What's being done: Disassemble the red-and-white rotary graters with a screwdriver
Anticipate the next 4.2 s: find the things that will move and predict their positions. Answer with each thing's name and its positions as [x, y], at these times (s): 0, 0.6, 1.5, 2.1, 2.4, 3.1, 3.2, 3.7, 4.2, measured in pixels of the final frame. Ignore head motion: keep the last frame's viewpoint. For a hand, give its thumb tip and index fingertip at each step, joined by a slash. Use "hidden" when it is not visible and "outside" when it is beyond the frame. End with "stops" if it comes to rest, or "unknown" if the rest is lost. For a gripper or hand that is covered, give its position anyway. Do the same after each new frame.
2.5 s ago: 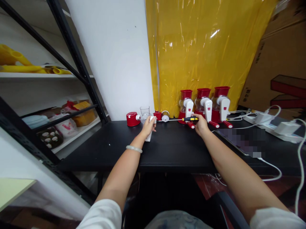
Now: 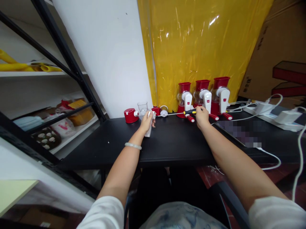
black and yellow screwdriver: [181, 113] [180, 113] [182, 114] [168, 131] [165, 127] stops
white crank handle with red grip: [149, 125] [149, 125] [148, 124] [150, 125] [153, 128] stops
left hand: [153, 110]/[154, 115] [151, 110]/[154, 116] [150, 109]/[151, 114] [152, 109]/[154, 115] [158, 111]/[159, 118] [159, 111]/[160, 120] [158, 111]/[160, 120] [158, 111]/[161, 121] [157, 111]/[157, 119]
right hand: [196, 106]/[194, 110] [196, 107]/[194, 109] [197, 105]/[196, 108] [174, 134]/[175, 129] [166, 121]/[166, 122] [161, 121]/[161, 122] [161, 121]/[160, 120] [162, 120]/[161, 120] [164, 120]/[164, 121]

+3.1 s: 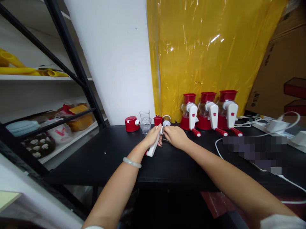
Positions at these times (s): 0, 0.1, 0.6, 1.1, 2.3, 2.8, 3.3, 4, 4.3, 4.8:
black and yellow screwdriver: [167, 141] [167, 141] [167, 141] [167, 141] [177, 120] [170, 125] [169, 126] [169, 126] [172, 127] [176, 124]
white crank handle with red grip: [155, 142] [155, 143] [156, 143] [154, 141] [142, 132] [143, 131] [143, 130] [135, 124] [137, 126] [144, 130]
left hand: [163, 123]/[163, 132] [162, 122]/[163, 131] [162, 122]/[164, 132] [161, 121]/[160, 130] [138, 114]/[147, 121] [134, 116]/[144, 120] [132, 116]/[144, 119] [128, 123]/[136, 118] [133, 125]/[139, 120] [144, 119]/[147, 122]
right hand: [164, 133]/[164, 133] [165, 132]/[163, 132] [166, 131]/[165, 132] [167, 131]/[167, 133] [191, 117]/[189, 118] [182, 128]/[180, 126] [183, 129]/[180, 127] [182, 130]/[189, 116] [196, 119]/[190, 119] [191, 120]/[192, 126]

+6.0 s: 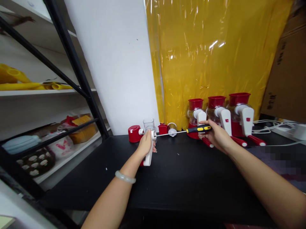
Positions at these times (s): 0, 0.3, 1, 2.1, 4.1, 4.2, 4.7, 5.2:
white crank handle with red grip: [150, 149] [149, 141] [148, 138] [146, 137] [148, 145] [146, 139] [148, 147] [143, 137]
left hand: [151, 128]/[154, 137] [147, 129]/[149, 132] [150, 133]/[151, 131] [146, 129]/[149, 130] [150, 129]/[153, 134] [147, 131]/[149, 131] [149, 126]/[153, 136] [142, 130]/[147, 129]
right hand: [205, 118]/[199, 124] [200, 118]/[201, 127] [208, 118]/[203, 129] [201, 125]/[202, 122] unknown

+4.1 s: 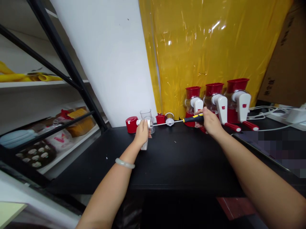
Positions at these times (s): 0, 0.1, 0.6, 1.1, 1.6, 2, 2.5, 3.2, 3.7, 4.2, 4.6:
white crank handle with red grip: [145, 135] [143, 129] [145, 137] [140, 127] [144, 129] [146, 133] [146, 134] [147, 135] stops
left hand: [147, 119]/[149, 125] [143, 122]/[146, 122] [145, 117]/[150, 126] [138, 121]/[143, 120] [144, 119]/[146, 122] [146, 119]/[148, 124] [146, 118]/[148, 125] [148, 118]/[151, 125] [149, 119]/[152, 126] [148, 119]/[152, 125] [146, 120]/[151, 123]

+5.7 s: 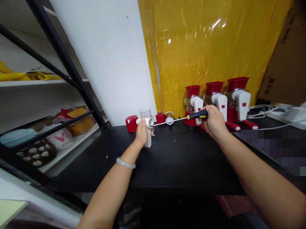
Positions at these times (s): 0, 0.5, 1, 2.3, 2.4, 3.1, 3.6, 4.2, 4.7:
left hand: [144, 118]/[151, 121] [143, 118]/[150, 122] [136, 116]/[147, 122] [137, 117]/[147, 121] [138, 117]/[148, 120] [137, 118]/[146, 120] [134, 120]/[142, 118] stops
right hand: [205, 103]/[204, 111] [201, 106]/[203, 108] [195, 114]/[196, 108] [197, 110]/[197, 113] [196, 110]/[197, 114] [198, 108]/[199, 113] [196, 110]/[198, 114] [196, 111]/[197, 113] [203, 106]/[196, 110]

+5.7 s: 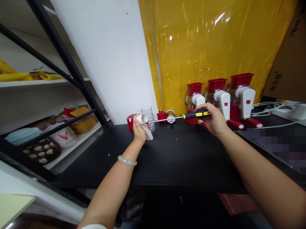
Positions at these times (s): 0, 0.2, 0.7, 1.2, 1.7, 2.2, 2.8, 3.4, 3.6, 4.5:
black and yellow screwdriver: [180, 117] [180, 117] [181, 117] [188, 111] [188, 124] [194, 132] [193, 150] stops
white crank handle with red grip: [146, 127] [146, 128] [147, 128] [148, 130] [150, 136] [149, 137] [154, 144] [156, 144] [154, 141] [156, 136]
left hand: [135, 118]/[142, 117] [135, 118]/[143, 117] [136, 118]/[144, 117] [146, 118]/[151, 119] [162, 127]/[159, 128] [162, 126]/[158, 131] [165, 124]/[164, 132] [165, 122]/[169, 133] [159, 118]/[165, 131] [160, 119]/[162, 124]
right hand: [204, 105]/[199, 110] [197, 109]/[199, 110] [200, 106]/[198, 112] [209, 103]/[208, 108] [203, 114]/[203, 115] [199, 135]/[204, 134] [179, 140]/[175, 139] [176, 138]/[170, 138] [179, 136]/[173, 135] [164, 129]/[167, 134]

